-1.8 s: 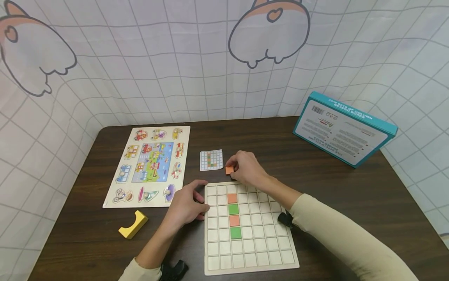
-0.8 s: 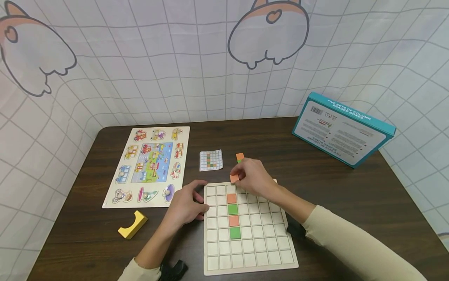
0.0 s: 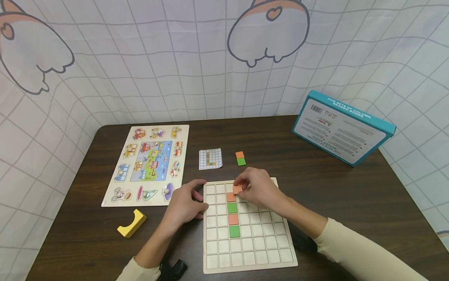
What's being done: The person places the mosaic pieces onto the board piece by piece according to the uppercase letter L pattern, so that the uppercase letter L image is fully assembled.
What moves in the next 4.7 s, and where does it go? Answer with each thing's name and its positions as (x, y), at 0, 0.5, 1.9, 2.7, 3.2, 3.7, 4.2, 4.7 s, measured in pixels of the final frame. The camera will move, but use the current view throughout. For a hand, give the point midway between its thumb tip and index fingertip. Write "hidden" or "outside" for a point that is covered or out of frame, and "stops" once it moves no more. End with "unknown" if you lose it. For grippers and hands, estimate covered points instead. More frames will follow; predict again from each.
orange square mosaic tile: (237, 189) (239, 196) (236, 229) (235, 233) stops
right hand: (237, 189) (237, 195) (237, 227) (236, 230) (235, 231) (235, 231) (238, 210) (244, 185)

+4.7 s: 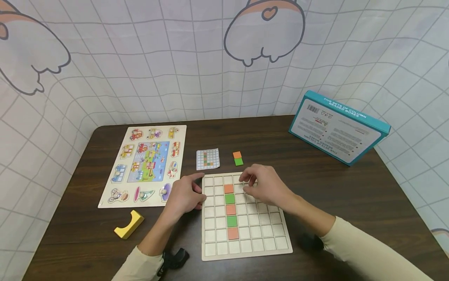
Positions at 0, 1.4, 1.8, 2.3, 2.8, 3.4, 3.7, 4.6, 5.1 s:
green square mosaic tile: (239, 162) (239, 163) (239, 163) (240, 164) (242, 166) (243, 175) (244, 181) (244, 210) (245, 227)
right hand: (241, 185) (239, 164) (239, 164) (239, 163) (241, 166) (242, 175) (243, 181) (243, 209) (244, 224)

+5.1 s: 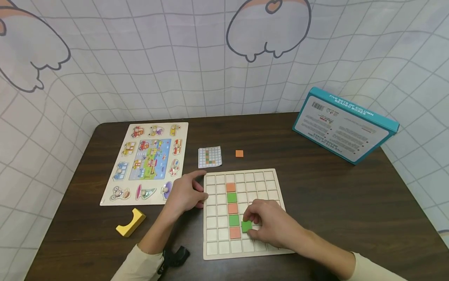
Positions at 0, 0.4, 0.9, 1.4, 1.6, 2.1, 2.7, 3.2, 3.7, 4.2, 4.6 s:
right hand: (246, 224) (247, 229) (247, 230) (245, 224) (244, 216) (241, 191) (242, 162) (238, 154) (237, 155) (239, 156) (242, 159)

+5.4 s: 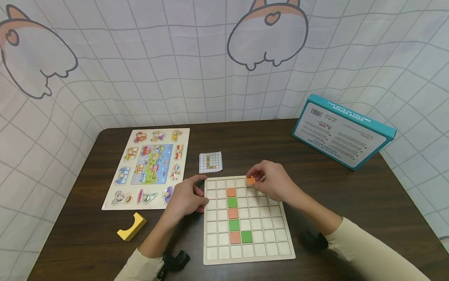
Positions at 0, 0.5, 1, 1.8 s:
orange square mosaic tile: (250, 181) (254, 201) (258, 221) hidden
right hand: (249, 181) (253, 201) (256, 220) unknown

